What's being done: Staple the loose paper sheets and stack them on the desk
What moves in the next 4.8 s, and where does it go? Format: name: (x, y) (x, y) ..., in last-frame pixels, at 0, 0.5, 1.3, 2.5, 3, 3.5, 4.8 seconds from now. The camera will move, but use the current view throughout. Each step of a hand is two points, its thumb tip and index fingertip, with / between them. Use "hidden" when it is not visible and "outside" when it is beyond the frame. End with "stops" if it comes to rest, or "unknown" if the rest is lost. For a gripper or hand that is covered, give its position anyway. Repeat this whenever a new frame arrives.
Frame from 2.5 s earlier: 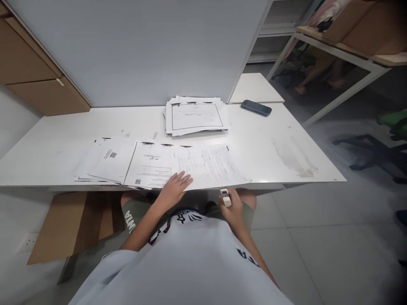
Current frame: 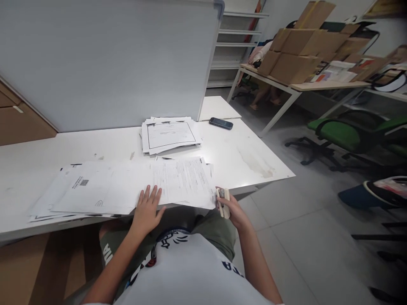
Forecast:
cream stapler: (224, 203) (224, 202) (219, 201) (207, 217) (202, 212) (201, 205) (206, 208)
densely printed form sheets: (183, 182) (180, 185) (176, 185) (175, 177) (173, 179) (172, 178) (149, 110)
left hand: (165, 205)/(163, 188) (180, 203)/(185, 204) (179, 202)/(188, 202) (186, 193)/(195, 184) (184, 197)/(195, 185) (186, 197)/(196, 187) (128, 127)/(124, 103)
right hand: (216, 197)/(216, 189) (216, 196)/(215, 186) (213, 195)/(212, 183) (206, 206)/(202, 206) (200, 197)/(197, 201) (200, 192)/(198, 199) (206, 199)/(201, 201)

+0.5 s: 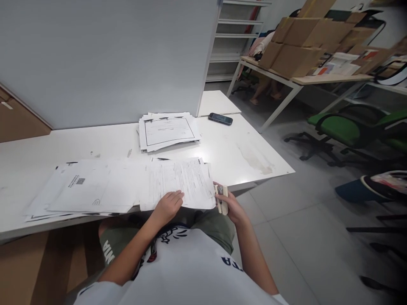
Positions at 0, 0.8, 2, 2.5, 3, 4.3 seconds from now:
cream stapler: (223, 200) (218, 198) (206, 215) (200, 210) (199, 203) (204, 207)
densely printed form sheets: (178, 183) (174, 183) (173, 175) (171, 177) (170, 176) (143, 106)
left hand: (178, 201)/(183, 202) (177, 201)/(187, 200) (184, 191)/(194, 182) (183, 194)/(193, 183) (184, 194)/(194, 184) (122, 124)/(117, 99)
right hand: (215, 194)/(213, 183) (212, 192)/(211, 181) (205, 205)/(201, 204) (199, 195)/(195, 199) (199, 190)/(197, 197) (204, 197)/(199, 199)

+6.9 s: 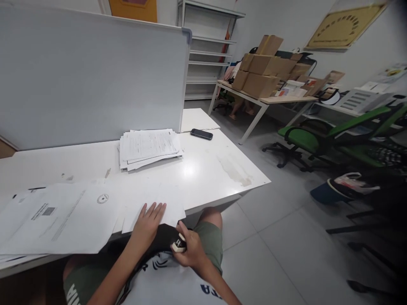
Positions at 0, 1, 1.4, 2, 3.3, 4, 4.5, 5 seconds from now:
cream stapler: (179, 244) (189, 235) (205, 248) (179, 251) (179, 247) (190, 240) (191, 251) (146, 272)
blank white sheets: (154, 206) (152, 210) (153, 205) (163, 207) (166, 214) (149, 137) (152, 152) (152, 152)
sheets with QR code and round emblem: (64, 218) (64, 218) (64, 218) (64, 218) (64, 218) (64, 218) (60, 222) (94, 230)
left hand: (154, 220)/(168, 205) (149, 225)/(161, 215) (156, 222)/(169, 211) (167, 223)/(174, 210) (164, 234)/(174, 220) (146, 147)/(152, 139) (140, 201)/(134, 182) (124, 264)/(137, 246)
right hand: (176, 246)/(174, 221) (187, 242)/(178, 229) (204, 231)/(198, 230) (178, 236)/(174, 233) (175, 227)/(177, 224) (190, 223)/(186, 221) (187, 233)/(188, 231) (132, 250)/(138, 251)

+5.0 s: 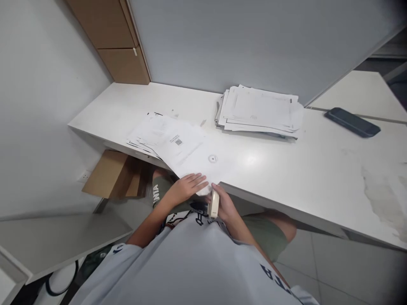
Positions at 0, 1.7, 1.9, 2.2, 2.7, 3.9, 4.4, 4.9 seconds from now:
cream stapler: (214, 204) hidden (280, 226) (257, 231) (248, 214) (253, 217) (250, 218) (253, 216)
sheets with QR code and round emblem: (191, 152) (268, 101) stops
sheets with QR code, table and stamp: hidden (239, 183) (237, 176) (244, 165) (247, 165) (251, 169) (246, 169) (248, 168)
left hand: (195, 187)/(208, 183) (235, 206)/(241, 191) (243, 204)/(254, 192) (248, 185)/(249, 187) (247, 188)/(250, 189) (251, 195)/(255, 197) (245, 196)/(247, 197) (243, 192)/(249, 194)

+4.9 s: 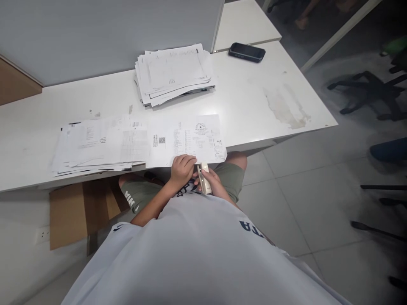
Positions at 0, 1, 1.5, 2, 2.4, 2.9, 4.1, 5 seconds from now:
cream stapler: (204, 179) (204, 181) (205, 181) (206, 180) (207, 180) (201, 170) (259, 159) (202, 173)
sheets with QR code, table and stamp: (186, 141) (183, 144) (183, 144) (186, 145) (187, 147) (177, 140) (171, 76) (171, 76)
sheets with gray printed patch: (124, 144) (124, 144) (124, 144) (124, 144) (124, 144) (124, 144) (129, 154) (141, 145)
left hand: (191, 163)/(197, 162) (194, 165)/(198, 164) (196, 169)/(199, 167) (193, 170)/(198, 169) (197, 175)/(200, 175) (174, 149)/(186, 140) (135, 176)/(128, 161) (140, 159)/(139, 149)
right hand: (201, 170)/(200, 169) (200, 172)/(202, 172) (200, 172)/(203, 173) (208, 166)/(202, 172) (208, 167)/(202, 180) (205, 156)/(196, 163) (261, 151)/(256, 153) (199, 163)/(199, 164)

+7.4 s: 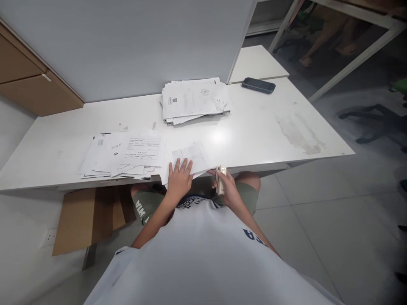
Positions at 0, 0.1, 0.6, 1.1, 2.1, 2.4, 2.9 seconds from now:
cream stapler: (221, 180) (220, 181) (216, 184) (223, 180) (230, 184) (213, 188) (211, 189)
sheets with gray printed patch: (188, 159) (187, 161) (184, 161) (198, 158) (199, 158) stops
left hand: (192, 174)/(191, 162) (186, 173)/(190, 162) (188, 174)/(188, 159) (201, 174)/(206, 164) (207, 175)/(209, 165) (201, 175)/(209, 164) (199, 179)/(209, 168)
right hand: (217, 170)/(216, 171) (215, 172)/(215, 171) (211, 176)/(208, 173) (215, 183)/(219, 171) (224, 185)/(223, 178) (210, 178)/(205, 186) (208, 179)/(204, 186)

